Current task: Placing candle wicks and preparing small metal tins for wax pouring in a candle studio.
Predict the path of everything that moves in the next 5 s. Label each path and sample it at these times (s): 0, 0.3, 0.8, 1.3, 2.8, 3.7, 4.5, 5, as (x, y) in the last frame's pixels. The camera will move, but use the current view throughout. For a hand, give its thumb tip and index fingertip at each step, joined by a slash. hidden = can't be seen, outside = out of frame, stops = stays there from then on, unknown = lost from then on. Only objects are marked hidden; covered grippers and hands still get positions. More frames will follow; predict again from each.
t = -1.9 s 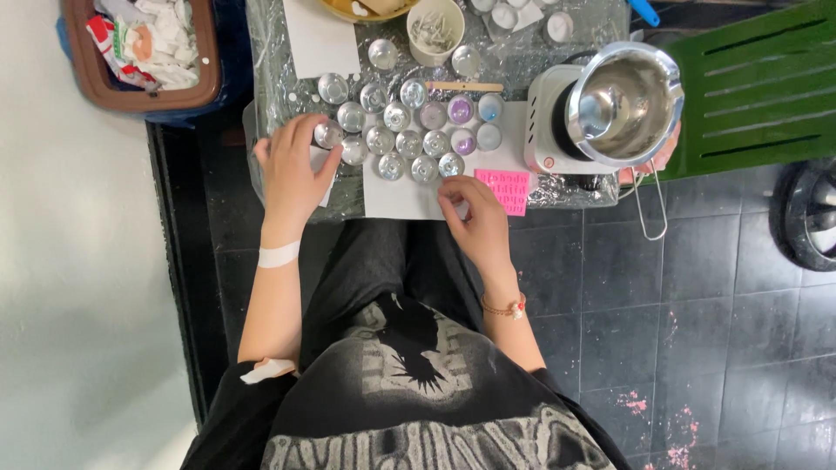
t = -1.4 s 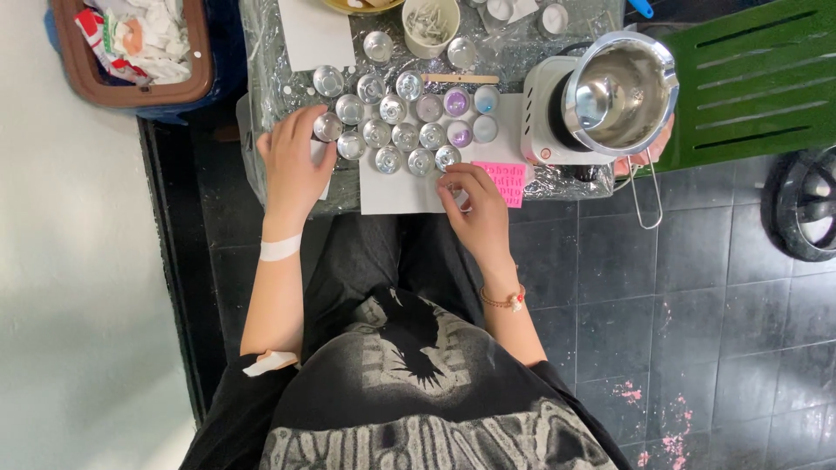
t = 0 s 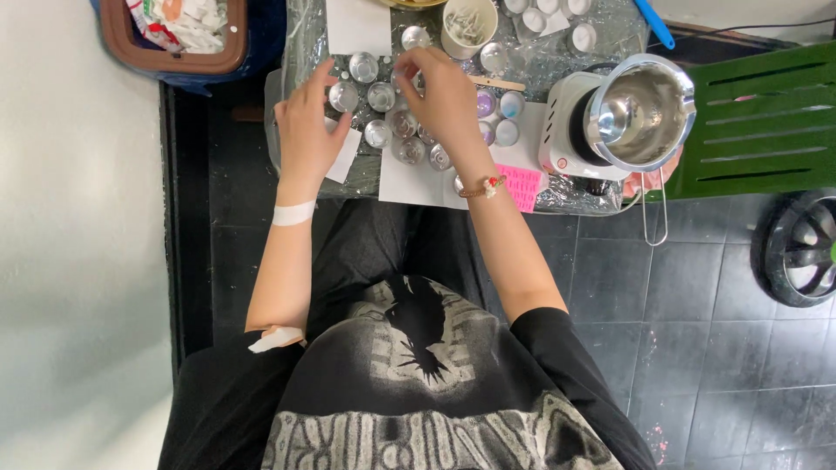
white sticker sheet: (344, 154) (336, 149) (377, 142) (423, 139) (356, 165) stops
left hand: (351, 118)/(330, 61) (327, 126)/(318, 91) (362, 123)/(351, 106) (419, 116)/(415, 105) (442, 122)/(440, 114) (444, 120)/(442, 116) (451, 124)/(445, 123) (447, 122)/(445, 122)
right hand: (399, 79)/(401, 70) (404, 96)/(405, 89) (375, 134)/(373, 119) (432, 115)/(431, 103) (448, 117)/(451, 112) (451, 118)/(454, 115) stops

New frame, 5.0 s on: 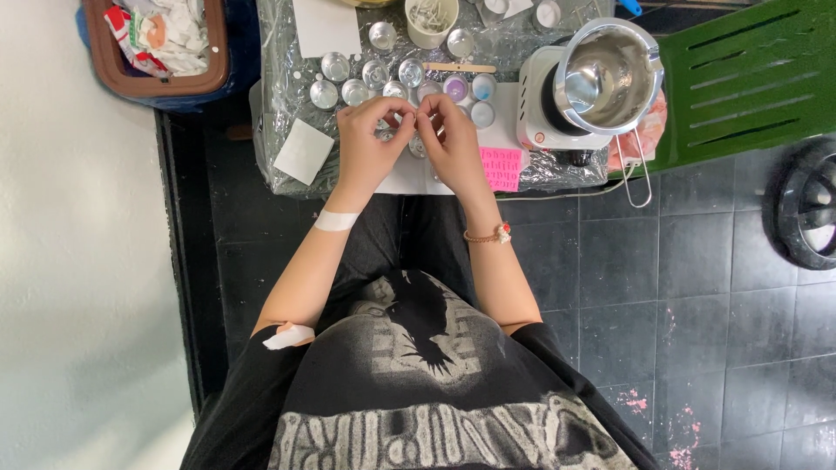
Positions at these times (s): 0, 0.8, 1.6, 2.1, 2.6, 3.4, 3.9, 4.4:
small silver tealight tin: hidden hidden hidden (354, 131) (351, 117) (405, 113) stops
left hand: (412, 117)/(409, 117) (417, 124)/(410, 118) (376, 92)/(377, 91) (323, 67)/(325, 62) (356, 135)/(351, 133) (409, 133)/(404, 94) (399, 112)/(402, 84) (402, 109)/(406, 88)
right hand: (418, 117)/(421, 113) (425, 117)/(420, 122) (431, 117)/(429, 122) (440, 112)/(451, 116) (423, 121)/(429, 113) (417, 132)/(409, 115) stops

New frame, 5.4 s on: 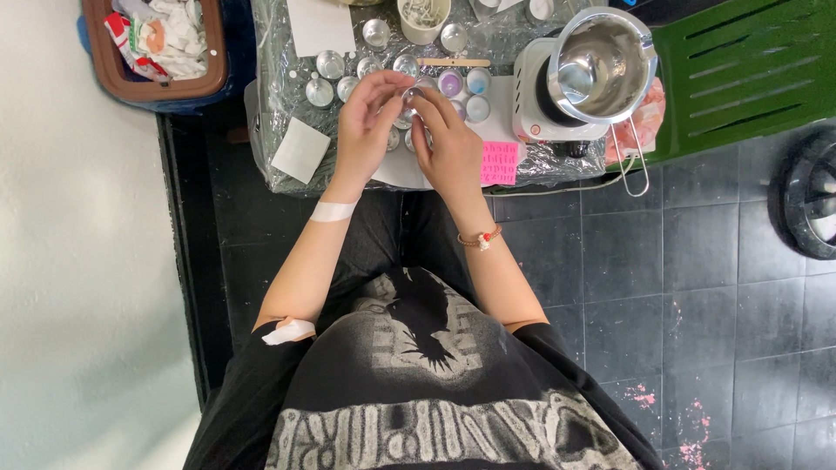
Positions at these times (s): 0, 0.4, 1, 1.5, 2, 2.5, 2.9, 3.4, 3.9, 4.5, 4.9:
small silver tealight tin: (410, 101) (398, 92) (397, 100) (394, 97) (397, 92) (410, 105) (410, 108) (411, 107) (408, 111) (358, 140) (364, 140)
short white candle wick: hidden hidden hidden outside (410, 77) (410, 104) (411, 107) (412, 107) (411, 111) (358, 141) (364, 140)
left hand: (403, 101)/(401, 78) (404, 113)/(393, 73) (403, 122)/(393, 85) (401, 119)/(390, 84) (405, 112)/(387, 72) (418, 124)/(405, 84) (420, 125)/(409, 88) (418, 124)/(411, 88) (414, 126)/(404, 89) (365, 155)/(353, 135) (370, 155)/(357, 144)
right hand: (415, 119)/(414, 99) (424, 73)/(437, 55) (427, 11)/(425, 4) outside (421, 82)/(425, 73) (421, 104)/(421, 99) (420, 105)/(423, 98) (416, 106)/(422, 103) (411, 113)/(428, 85) (444, 129)/(454, 124) (440, 137)/(448, 133)

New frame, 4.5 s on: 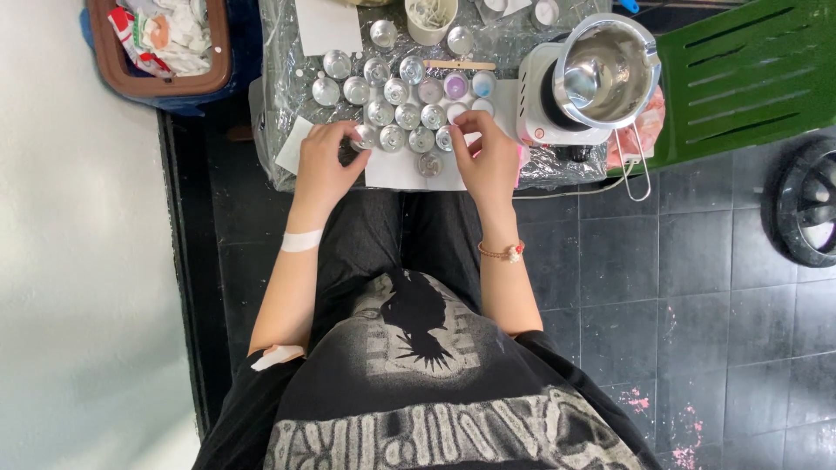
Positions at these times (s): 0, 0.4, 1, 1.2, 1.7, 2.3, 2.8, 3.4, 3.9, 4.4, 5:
white sticker sheet: (293, 146) (293, 146) (321, 145) (320, 149) (381, 138) (390, 141) (305, 138) (317, 136) stops
small silver tealight tin: (428, 164) (428, 164) (428, 164) (428, 164) (428, 164) (428, 164) (428, 164) (428, 164) (401, 162) (413, 160) (411, 161)
left hand: (369, 152)/(359, 132) (375, 152)/(362, 141) (316, 128)/(306, 105) (308, 141)/(300, 116) (366, 133)/(351, 112) (379, 138)/(375, 127) (287, 121)/(280, 119) (326, 130)/(311, 108) (385, 182)/(383, 178) (413, 166)/(409, 157) (415, 139)/(410, 131)
right hand: (450, 128)/(460, 123) (446, 135)/(453, 132) (444, 131)/(450, 126) (439, 134)/(445, 129) (387, 147)/(384, 128) (389, 139)/(396, 131) (434, 117)/(437, 115) (436, 126)/(434, 119) (441, 126)/(438, 120) (441, 132)/(440, 126) (423, 140)/(422, 138)

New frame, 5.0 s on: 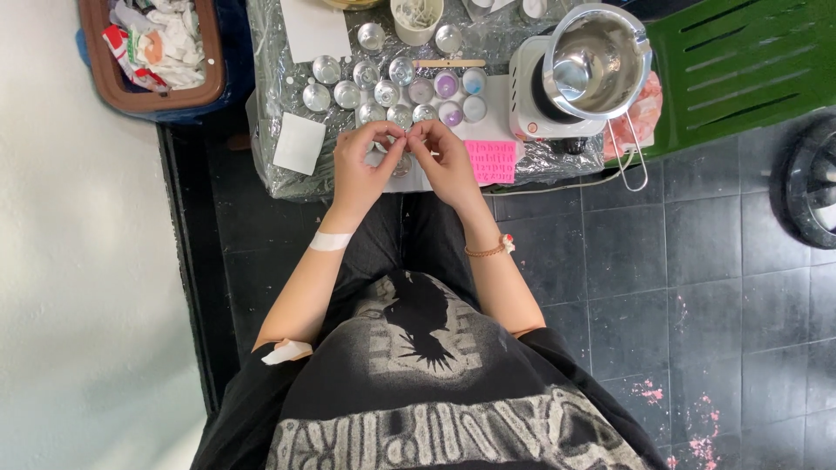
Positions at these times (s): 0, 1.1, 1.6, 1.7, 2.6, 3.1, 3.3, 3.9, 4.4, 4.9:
left hand: (403, 141)/(397, 134) (406, 128)/(397, 121) (406, 131)/(396, 121) (406, 129)/(396, 119) (408, 134)/(400, 122) (404, 131)/(393, 117) (403, 133)/(394, 116) (404, 135)/(391, 121) (405, 142)/(394, 128) (411, 137)/(411, 121)

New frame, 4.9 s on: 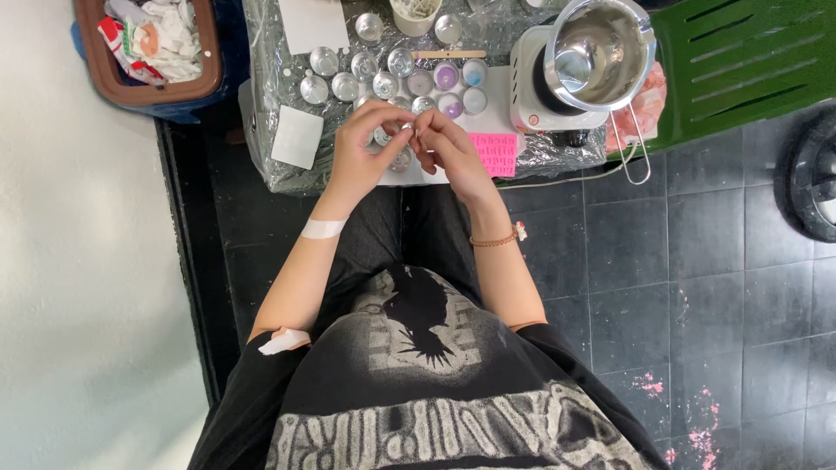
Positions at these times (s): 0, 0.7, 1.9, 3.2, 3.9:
left hand: (409, 133)/(409, 117) (410, 143)/(404, 132) (409, 133)/(400, 120) (407, 132)/(404, 129) (328, 112)/(328, 104)
right hand: (423, 131)/(422, 138) (415, 148)/(416, 144) (417, 132)/(425, 125) (412, 133)/(416, 129) (449, 112)/(468, 111)

